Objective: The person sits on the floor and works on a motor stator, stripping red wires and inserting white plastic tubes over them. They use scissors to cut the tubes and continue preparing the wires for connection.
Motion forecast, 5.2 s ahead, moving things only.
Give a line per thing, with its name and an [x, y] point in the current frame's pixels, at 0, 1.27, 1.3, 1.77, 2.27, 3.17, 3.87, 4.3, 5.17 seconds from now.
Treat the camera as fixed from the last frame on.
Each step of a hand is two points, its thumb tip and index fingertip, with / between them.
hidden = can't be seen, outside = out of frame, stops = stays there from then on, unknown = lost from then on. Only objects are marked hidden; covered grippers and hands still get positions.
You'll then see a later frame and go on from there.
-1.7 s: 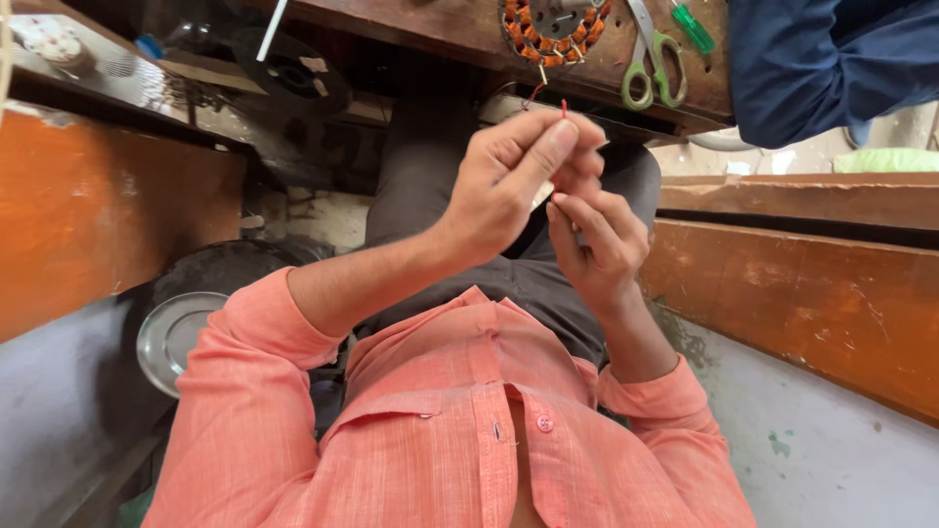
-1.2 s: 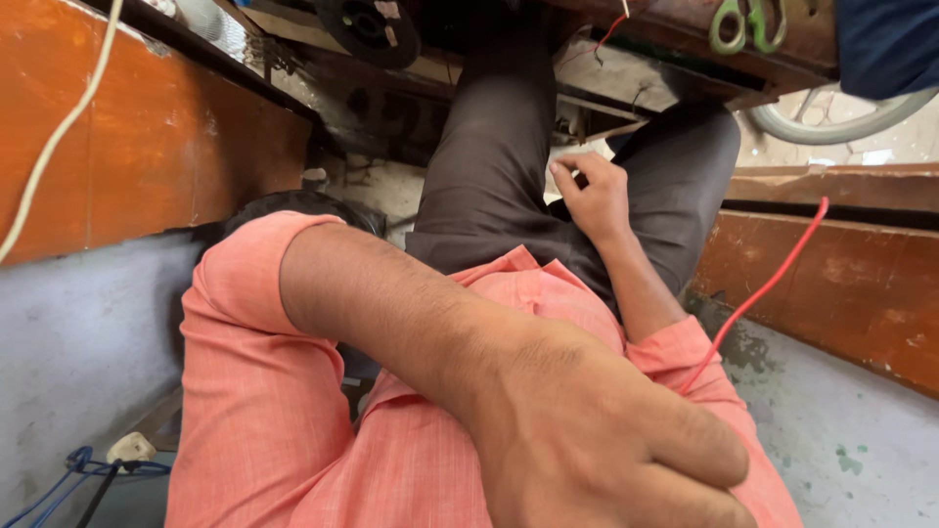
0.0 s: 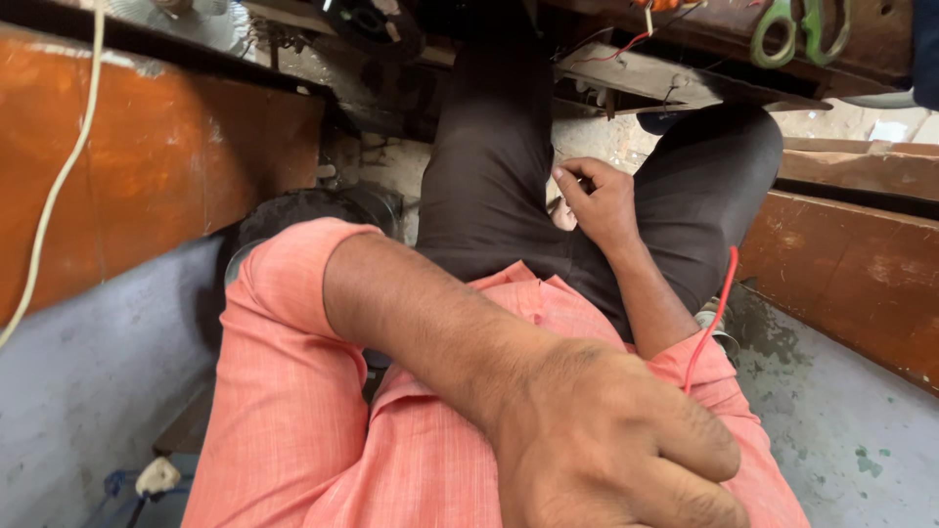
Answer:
red wire: [714, 323] [488, 167] [488, 167] [492, 166] [492, 166] [488, 168] [514, 134] [551, 6] hidden
left hand: outside/[626, 492] [533, 210]/[534, 204] [534, 210]/[535, 203] [543, 206]/[543, 198] [543, 208]/[544, 200] [539, 210]/[540, 202] [618, 133]/[614, 123] [637, 51]/[631, 39] [647, 42]/[678, 16]
right hand: [558, 173]/[560, 169] [566, 167]/[565, 165] [566, 167]/[565, 165] [573, 163]/[570, 162] [573, 164]/[570, 164] [565, 171]/[565, 166] [678, 45]/outside [675, 48]/outside [677, 44]/[676, 47]

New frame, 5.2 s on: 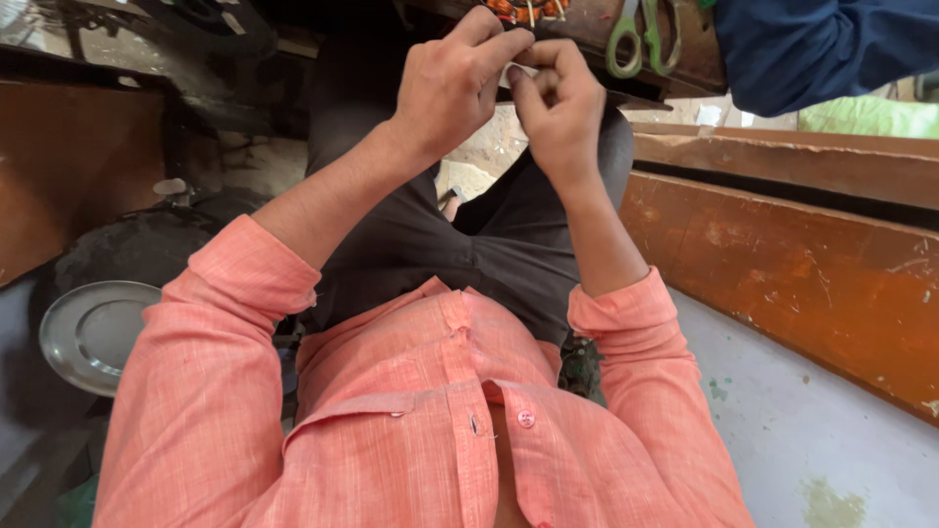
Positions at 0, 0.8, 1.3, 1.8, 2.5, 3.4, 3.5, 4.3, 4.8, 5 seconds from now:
red wire: hidden hidden hidden hidden hidden hidden hidden [435, 48] [496, 33] [501, 33]
left hand: [502, 56]/[525, 35] [505, 60]/[527, 40] [502, 63]/[525, 40] [500, 59]/[521, 41] [513, 68]/[519, 53] [507, 62]/[511, 55] [509, 63]/[510, 57] [524, 74]/[504, 44] [495, 67]/[513, 47] [498, 66]/[517, 45]
right hand: [527, 60]/[527, 61] [542, 48]/[528, 63] [533, 59]/[534, 61] [533, 54]/[524, 69] [537, 65]/[526, 76] [539, 63]/[538, 64] [541, 61]/[541, 62] [597, 14]/outside [527, 50]/[529, 47] [526, 63]/[530, 55]

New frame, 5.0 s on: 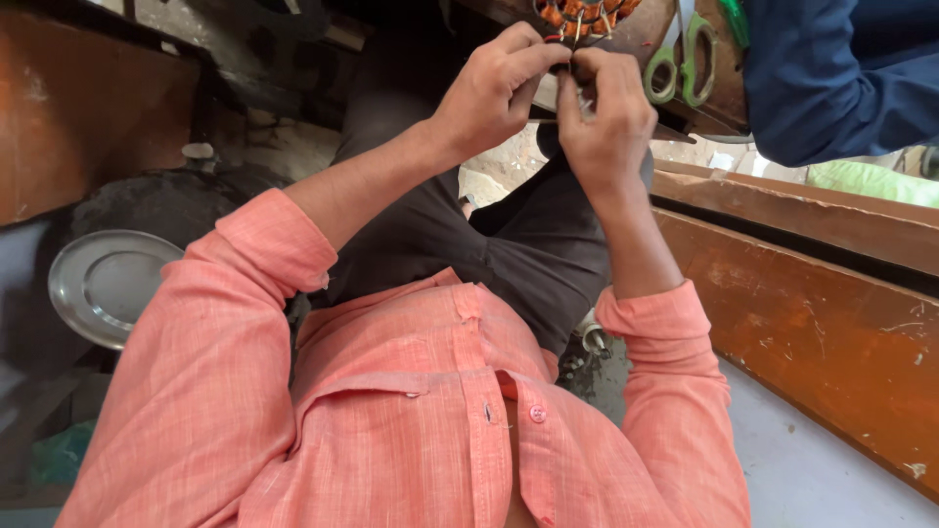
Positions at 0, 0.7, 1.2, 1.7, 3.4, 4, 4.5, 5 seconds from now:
red wire: [552, 40] [557, 39] [558, 66] [510, 42] hidden [524, 48] stops
left hand: [543, 71]/[566, 52] [552, 69]/[571, 53] [548, 81]/[567, 51] [433, 41]/[453, 29] unknown
right hand: [571, 72]/[576, 65] [577, 68]/[579, 70] [571, 72]/[582, 65] [578, 68]/[572, 65] [574, 132]/[554, 128] [536, 129]/[525, 130] [539, 127]/[527, 130] [657, 119]/[679, 101]

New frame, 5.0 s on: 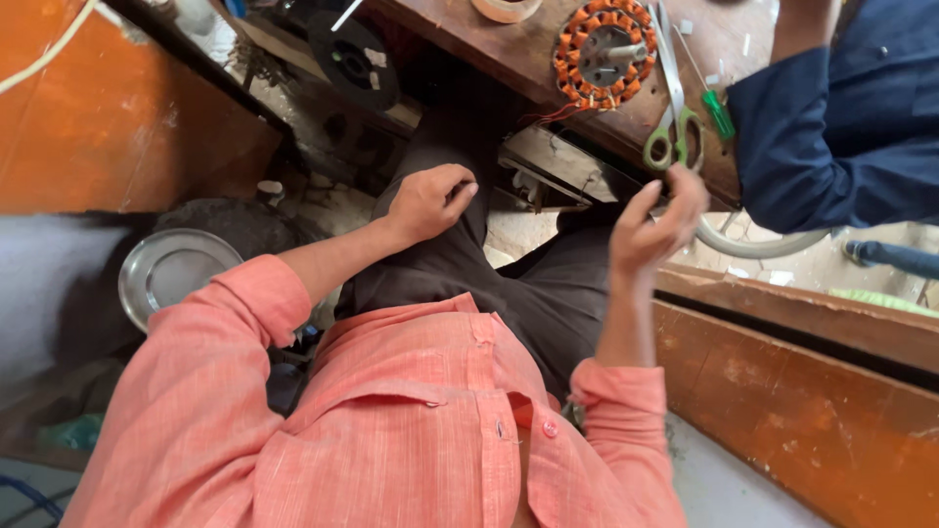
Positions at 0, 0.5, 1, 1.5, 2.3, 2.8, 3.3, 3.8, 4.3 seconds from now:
green-handled scissors: [675, 111] [676, 108] [695, 140] [474, 153] [379, 100] [356, 59] [375, 90] [446, 100] [457, 97]
white plastic tubing: [346, 15] [346, 15] [346, 15] [329, 14] [296, 12] [306, 18] [339, 37] [367, 53] [386, 60]
left hand: [472, 187]/[469, 184] [468, 185]/[468, 182] [434, 138]/[422, 117] [351, 20]/[361, 37] [318, 24]/[321, 13] [321, 28]/[334, 22] [311, 23]/[319, 29] [339, 27]/[356, 42] [388, 48]/[399, 66]
right hand: [656, 182]/[675, 167] [668, 149]/[718, 92] [686, 180]/[693, 133] [478, 213]/[469, 178] [391, 163]/[373, 136] [365, 97]/[335, 90] [379, 150]/[361, 120] [412, 150]/[446, 101] [423, 145]/[462, 89]

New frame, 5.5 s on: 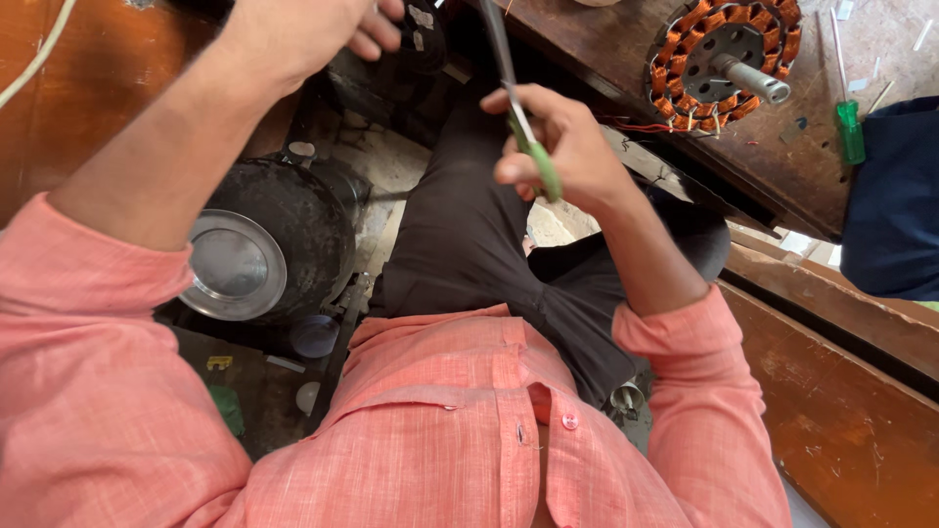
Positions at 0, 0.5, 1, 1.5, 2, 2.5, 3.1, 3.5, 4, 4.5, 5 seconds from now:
red wire: [643, 128] [643, 128] [643, 128] [643, 128] [643, 128] [643, 128] [644, 135] [661, 180] [664, 206] [671, 197] [675, 207]
red wire: [650, 131] [650, 131] [650, 131] [650, 131] [650, 131] [650, 131] [660, 151] [666, 166] [666, 186] [680, 199] [689, 209]
green-handled scissors: [521, 120] [548, 106] [559, 44] [546, 52] [830, 150] [818, 157] stops
white plastic tubing: hidden [462, 15] [478, 43] [496, 75] [516, 110] [595, 235] [623, 160] [644, 214] [681, 332] [754, 286] [756, 291]
left hand: outside/[395, 8] outside/[469, 7] unknown
right hand: [496, 171]/[487, 106] [509, 141]/[529, 83] [518, 69]/[514, 36] [506, 93]/[514, 28] [807, 183]/[877, 124] [604, 237]/[596, 221] [632, 157]/[619, 150] [632, 218]/[615, 214] [697, 331]/[677, 320] [766, 298]/[762, 277] [768, 294]/[761, 275]

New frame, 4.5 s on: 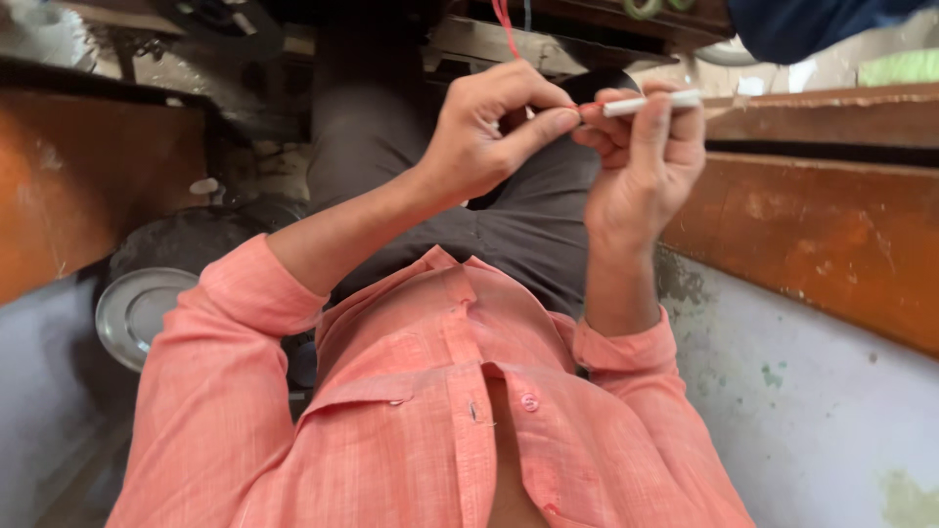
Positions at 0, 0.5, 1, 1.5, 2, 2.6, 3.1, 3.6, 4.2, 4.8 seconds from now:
red wire: [508, 32] [518, 38] [517, 42] [505, 44] [514, 43] [523, 48] [520, 50] [503, 40] [496, 21] [497, 23]
red wire: [499, 18] [513, 22] [514, 30] [497, 31] hidden hidden hidden [493, 28] [491, 0] outside
white plastic tubing: [651, 103] [648, 101] [628, 105] [615, 96] [616, 84] [616, 90] [608, 88] [615, 87] [614, 88] [624, 78]
left hand: [569, 121]/[568, 113] [567, 125]/[565, 117] [569, 124]/[566, 110] [572, 119]/[567, 99] [569, 108]/[568, 103] [559, 114]/[563, 103] [561, 116]/[562, 105] [571, 115]/[571, 108] [570, 91]/[578, 87] [575, 95]/[583, 81]
right hand: [665, 107]/[657, 91] [658, 97]/[648, 84] [634, 98]/[626, 88] [610, 92]/[605, 93] [635, 106]/[627, 83] [639, 109]/[631, 85] [626, 100]/[623, 85] [606, 93]/[603, 81] [598, 108]/[606, 88] [620, 89]/[611, 96]

